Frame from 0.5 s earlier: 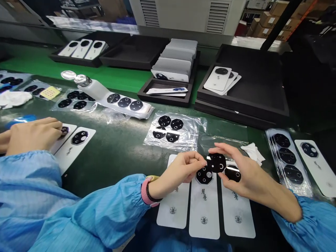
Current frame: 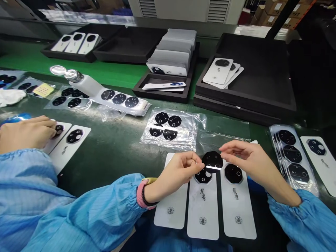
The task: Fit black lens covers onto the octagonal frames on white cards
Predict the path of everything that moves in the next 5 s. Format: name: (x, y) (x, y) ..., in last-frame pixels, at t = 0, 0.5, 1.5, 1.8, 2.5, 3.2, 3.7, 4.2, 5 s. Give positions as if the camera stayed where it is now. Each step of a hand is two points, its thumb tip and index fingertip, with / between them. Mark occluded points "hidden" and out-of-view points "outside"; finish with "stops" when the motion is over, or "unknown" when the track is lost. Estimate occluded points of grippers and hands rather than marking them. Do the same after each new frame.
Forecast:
black octagonal lens cover: (212, 162) (204, 169) (199, 168) (199, 167) (199, 166) (200, 168) (200, 169) (201, 169) (204, 172)
left hand: (211, 162)/(199, 169) (209, 211)/(210, 199) (209, 216)/(212, 195) (209, 217)/(212, 195) (208, 212)/(212, 193) (207, 213)/(212, 196) (207, 214)/(211, 197) (208, 213)/(212, 196) (210, 212)/(214, 196)
right hand: (219, 153)/(217, 153) (211, 160)/(208, 164) (206, 162)/(202, 167) (205, 161)/(201, 167) (207, 158)/(203, 167) (210, 162)/(205, 171) (211, 162)/(205, 171) (216, 166)/(206, 169) (220, 164)/(211, 163)

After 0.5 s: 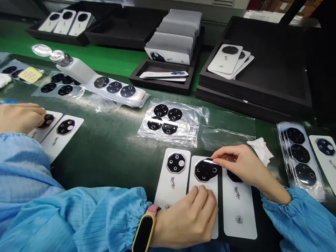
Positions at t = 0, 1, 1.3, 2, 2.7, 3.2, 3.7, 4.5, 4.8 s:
white card with octagonal frame: (203, 195) (203, 195) (203, 195) (203, 195) (203, 195) (203, 195) (203, 195) (203, 195) (212, 197)
black octagonal lens cover: (206, 169) (201, 166) (201, 165) (201, 164) (201, 166) (201, 167) (203, 167) (206, 171) (226, 182)
left hand: (209, 211)/(210, 198) (209, 217)/(213, 194) (209, 217)/(213, 194) (208, 213)/(212, 192) (207, 213)/(212, 195) (207, 214)/(212, 196) (208, 213)/(213, 195) (210, 212)/(215, 195) (220, 189)/(224, 165)
right hand: (213, 158)/(210, 162) (208, 159)/(203, 165) (207, 158)/(202, 164) (209, 156)/(204, 165) (212, 160)/(206, 169) (214, 160)/(207, 169) (219, 164)/(207, 167) (223, 162)/(213, 161) (233, 167)/(235, 173)

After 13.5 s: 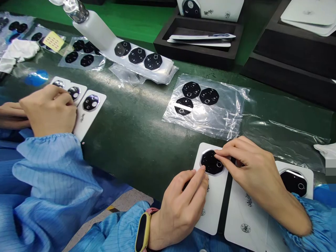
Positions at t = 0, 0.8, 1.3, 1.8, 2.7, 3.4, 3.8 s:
white card with octagonal frame: (208, 188) (208, 188) (208, 188) (218, 208) (282, 228) (253, 214) (254, 214)
black octagonal lens cover: (213, 162) (211, 161) (213, 162) (235, 196) (334, 214) (287, 192) (286, 190)
left hand: (199, 185)/(206, 177) (197, 188)/(207, 178) (198, 186)/(207, 177) (224, 214)/(207, 152) (306, 231)/outside (284, 214)/(295, 166) (284, 211)/(297, 163)
right hand: (219, 149)/(215, 160) (219, 154)/(213, 159) (234, 155)/(217, 150) (258, 182)/(253, 187) outside/(334, 191) (303, 184)/(298, 197) (304, 186)/(299, 197)

